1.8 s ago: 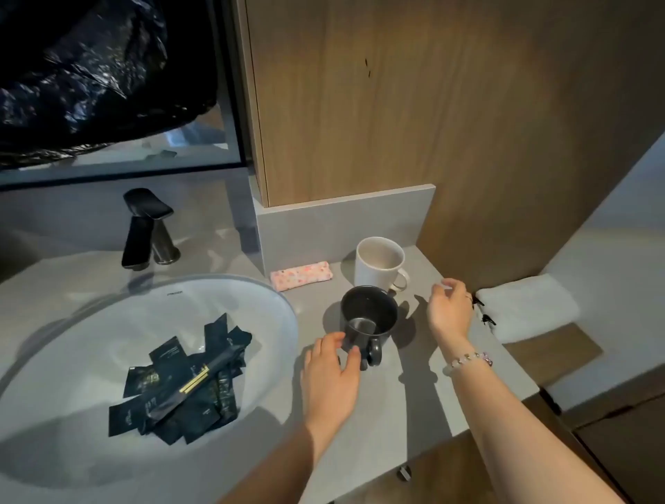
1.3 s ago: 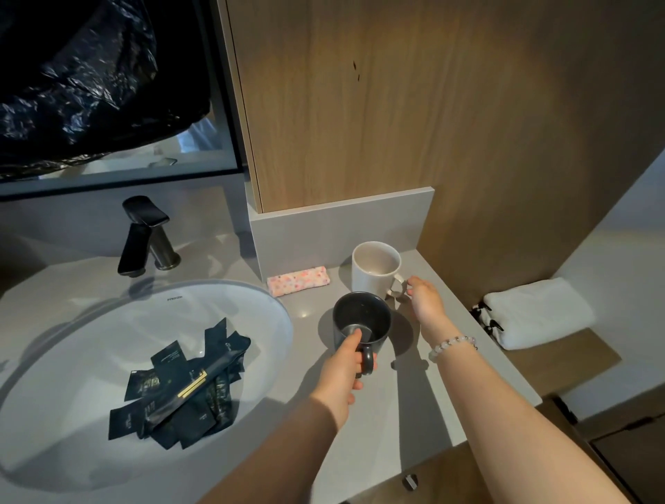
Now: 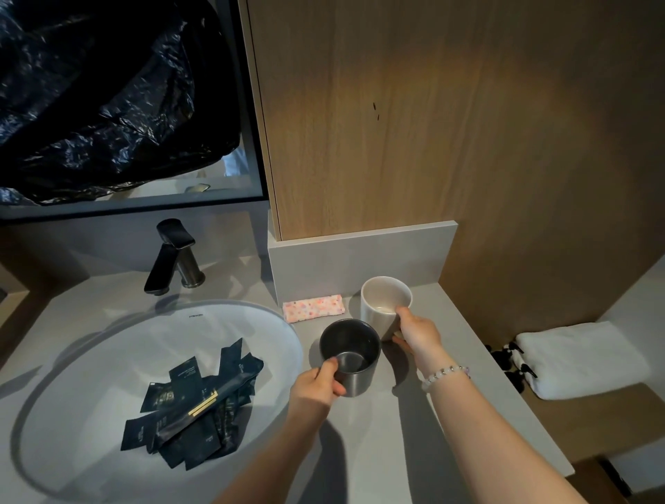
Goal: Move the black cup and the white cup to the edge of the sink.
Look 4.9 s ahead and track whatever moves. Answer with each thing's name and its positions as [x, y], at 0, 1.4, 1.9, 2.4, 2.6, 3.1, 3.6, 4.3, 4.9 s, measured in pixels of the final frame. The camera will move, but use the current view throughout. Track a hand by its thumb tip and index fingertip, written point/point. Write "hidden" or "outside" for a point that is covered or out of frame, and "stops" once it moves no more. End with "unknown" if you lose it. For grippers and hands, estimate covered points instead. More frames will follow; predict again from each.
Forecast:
black cup: [350, 355] [94, 332] [90, 303] [83, 295] [85, 293] [90, 291] [83, 290] [63, 283] [52, 273]
white cup: [384, 306] [216, 303] [212, 284] [216, 272] [216, 269] stops
left hand: [327, 357]/[339, 389] [68, 341]/[77, 355] [69, 308]/[84, 317] [65, 298]/[81, 312] [70, 296]/[83, 308] [76, 294]/[96, 308] [66, 305]/[71, 310] [56, 299]/[73, 298] [46, 285]/[57, 288]
right hand: [398, 305]/[395, 325] [233, 308]/[222, 325] [222, 290]/[216, 302] [224, 273]/[213, 288] [225, 268]/[211, 285] [170, 330]/[204, 299] [107, 359]/[122, 308] [112, 362]/[122, 312] [126, 360]/[122, 311]

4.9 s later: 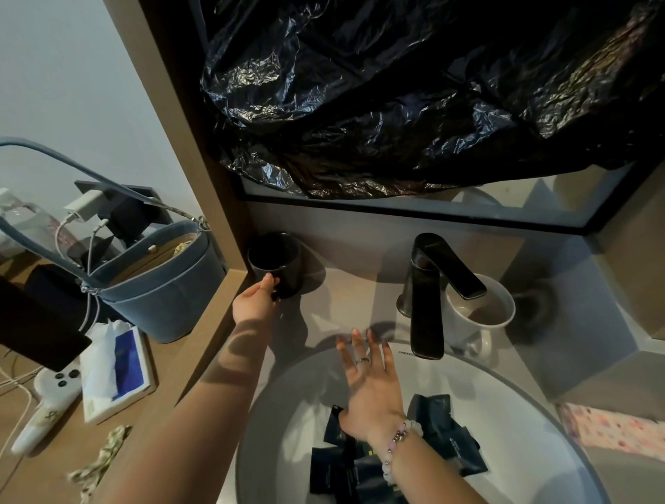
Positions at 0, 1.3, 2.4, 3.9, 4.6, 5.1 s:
white cup: [479, 313] [479, 313] [476, 310] [522, 301] [518, 294] [515, 297]
left hand: [272, 278]/[277, 280] [263, 271]/[263, 285] [344, 371]/[334, 318] stops
right hand: [337, 396]/[339, 331] [339, 397]/[339, 331] [463, 338]/[469, 331] [452, 353]/[477, 314] [441, 325]/[468, 301] [438, 387]/[441, 354]

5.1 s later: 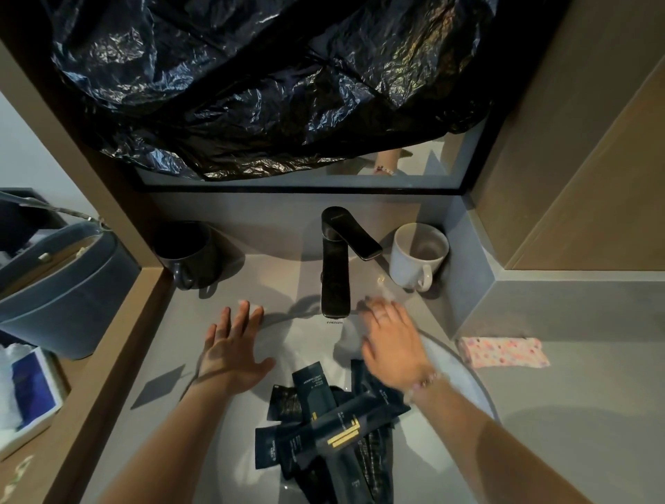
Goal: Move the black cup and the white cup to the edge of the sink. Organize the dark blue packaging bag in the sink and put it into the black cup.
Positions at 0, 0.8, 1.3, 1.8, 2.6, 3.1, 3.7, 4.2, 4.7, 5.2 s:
dark blue packet: [343, 430] [354, 424] [344, 417] [284, 434] [271, 453] [271, 455] [265, 455] [237, 459] [234, 462] [245, 454]
dark blue packet: [374, 449] [374, 449] [374, 449] [370, 427] [392, 420] [311, 448] [282, 442] [249, 447] [245, 451] [260, 443]
dark blue packet: [319, 405] [319, 405] [319, 405] [319, 405] [319, 405] [319, 405] [319, 405] [319, 405] [334, 436] [342, 401]
left hand: [277, 351]/[257, 298] [358, 444]/[334, 399] [352, 429]/[338, 417] [295, 422]/[291, 421] [281, 419]/[282, 427] [246, 419]/[294, 417] [285, 424]/[292, 420] [250, 428]/[255, 423] [246, 431]/[251, 422] [245, 421]/[269, 419]
right hand: [360, 345]/[361, 316] [397, 440]/[420, 434] [389, 440]/[399, 437] [367, 438]/[367, 446] [385, 436]/[377, 440] [328, 471]/[307, 453] [295, 465]/[305, 452] [356, 451]/[364, 441] [339, 481]/[364, 473] [373, 448]/[359, 443]

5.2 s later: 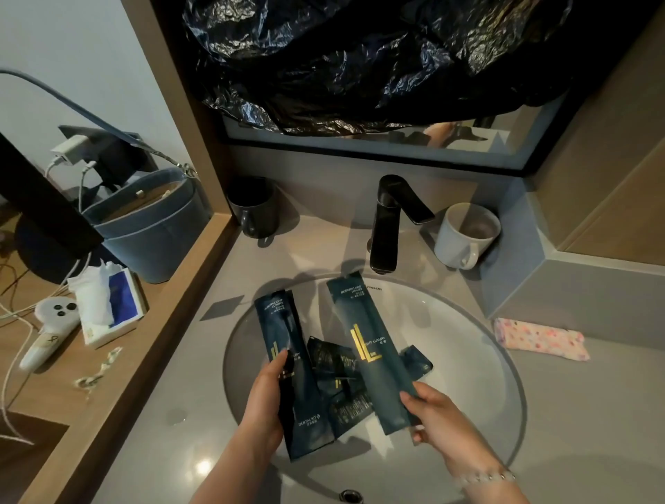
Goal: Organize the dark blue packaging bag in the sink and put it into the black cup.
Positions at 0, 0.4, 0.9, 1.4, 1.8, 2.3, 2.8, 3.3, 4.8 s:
dark blue packet: [287, 374] [287, 394] [300, 348] [253, 223] [246, 228] [253, 229] [238, 202] [248, 222] [204, 141]
dark blue packet: [296, 374] [293, 395] [298, 354] [246, 223] [239, 228] [247, 228] [235, 201] [244, 222] [203, 140]
dark blue packet: [373, 353] [303, 384] [278, 365] [223, 218] [217, 222] [229, 221] [223, 191] [235, 216] [200, 139]
left hand: [289, 349]/[307, 355] [280, 337]/[315, 344] [297, 347]/[301, 342] [237, 233]/[237, 212] [230, 233]/[225, 217] [242, 246]/[242, 227] [234, 216]/[234, 201] [236, 233]/[230, 217] [228, 155]/[214, 150]
right hand: [397, 396]/[385, 390] [325, 424]/[323, 421] [297, 398]/[311, 359] [247, 262]/[254, 240] [246, 256]/[252, 239] [244, 260]/[255, 236] [274, 226]/[276, 227] [251, 245]/[260, 221] [277, 283]/[292, 252]

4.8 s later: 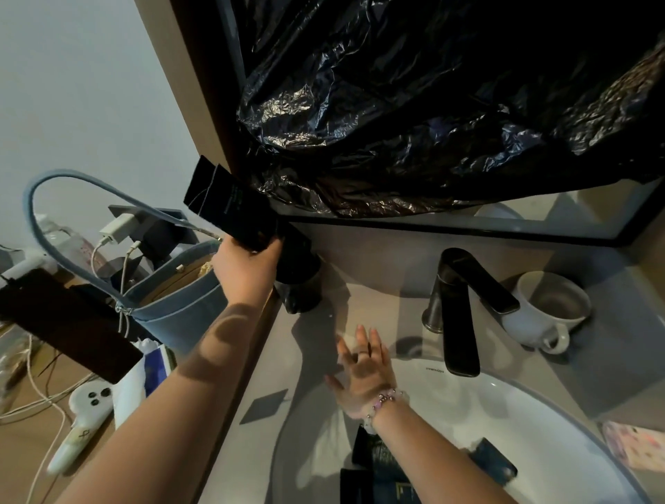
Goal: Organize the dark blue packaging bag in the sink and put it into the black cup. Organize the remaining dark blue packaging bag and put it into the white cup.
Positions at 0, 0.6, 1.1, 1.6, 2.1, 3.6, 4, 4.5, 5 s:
dark blue packet: [247, 218] [272, 235] stops
dark blue packet: [247, 218] [272, 235] stops
dark blue packet: [245, 220] [272, 235] stops
dark blue packet: [488, 462] [488, 462] [488, 462] [488, 462] hidden [445, 470] [373, 466] [344, 491] [347, 490]
dark blue packet: [393, 451] [393, 451] [393, 451] [393, 451] [393, 451] [393, 451] [393, 451] [411, 458] [420, 455]
left hand: [275, 238]/[260, 232] [291, 255]/[274, 252] [294, 256]/[272, 258] [283, 258]/[274, 261] [290, 330]/[275, 315] [433, 490]/[436, 467] [388, 460]/[378, 444] [356, 471]/[352, 461] [351, 444]/[364, 459]
right hand: [325, 370]/[339, 330] [315, 377]/[338, 329] [315, 378]/[338, 330] [314, 377]/[338, 329] [326, 375]/[344, 326] outside/[535, 494] outside/[489, 471] [472, 502]/[468, 456] [494, 482]/[481, 465]

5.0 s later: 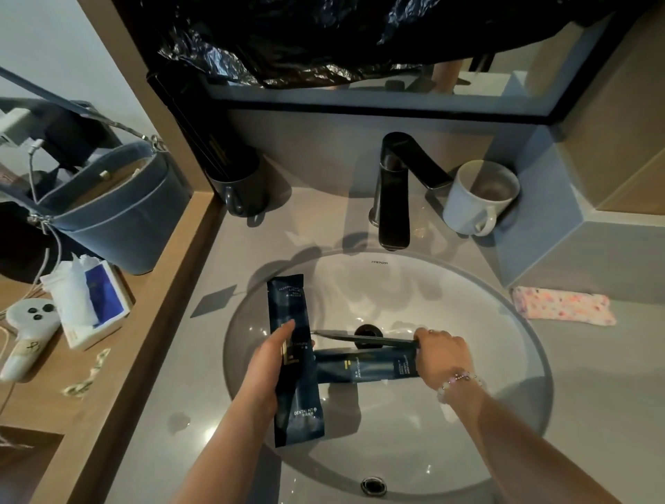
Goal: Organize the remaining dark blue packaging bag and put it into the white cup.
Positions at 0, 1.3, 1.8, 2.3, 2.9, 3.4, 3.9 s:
dark blue packet: [294, 358] [336, 373] [322, 373] [288, 371] [280, 371] [307, 364] [325, 363]
dark blue packet: [369, 339] [350, 367] [328, 368] [292, 372] [286, 372] [312, 358] [330, 353]
dark blue packet: [359, 365] [359, 365] [359, 365] [352, 367] [359, 374] [376, 352] [361, 370]
left hand: [298, 323]/[311, 335] [350, 328]/[372, 356] [347, 353]/[343, 347] [305, 346]/[305, 350] [299, 346]/[295, 348] [323, 333]/[317, 333] [327, 318]/[343, 325]
right hand: [424, 346]/[415, 336] [360, 274]/[371, 292] [371, 258]/[375, 260] [379, 350]/[401, 344] [352, 372]/[367, 376] [368, 336]/[364, 338] [352, 345]/[344, 344]

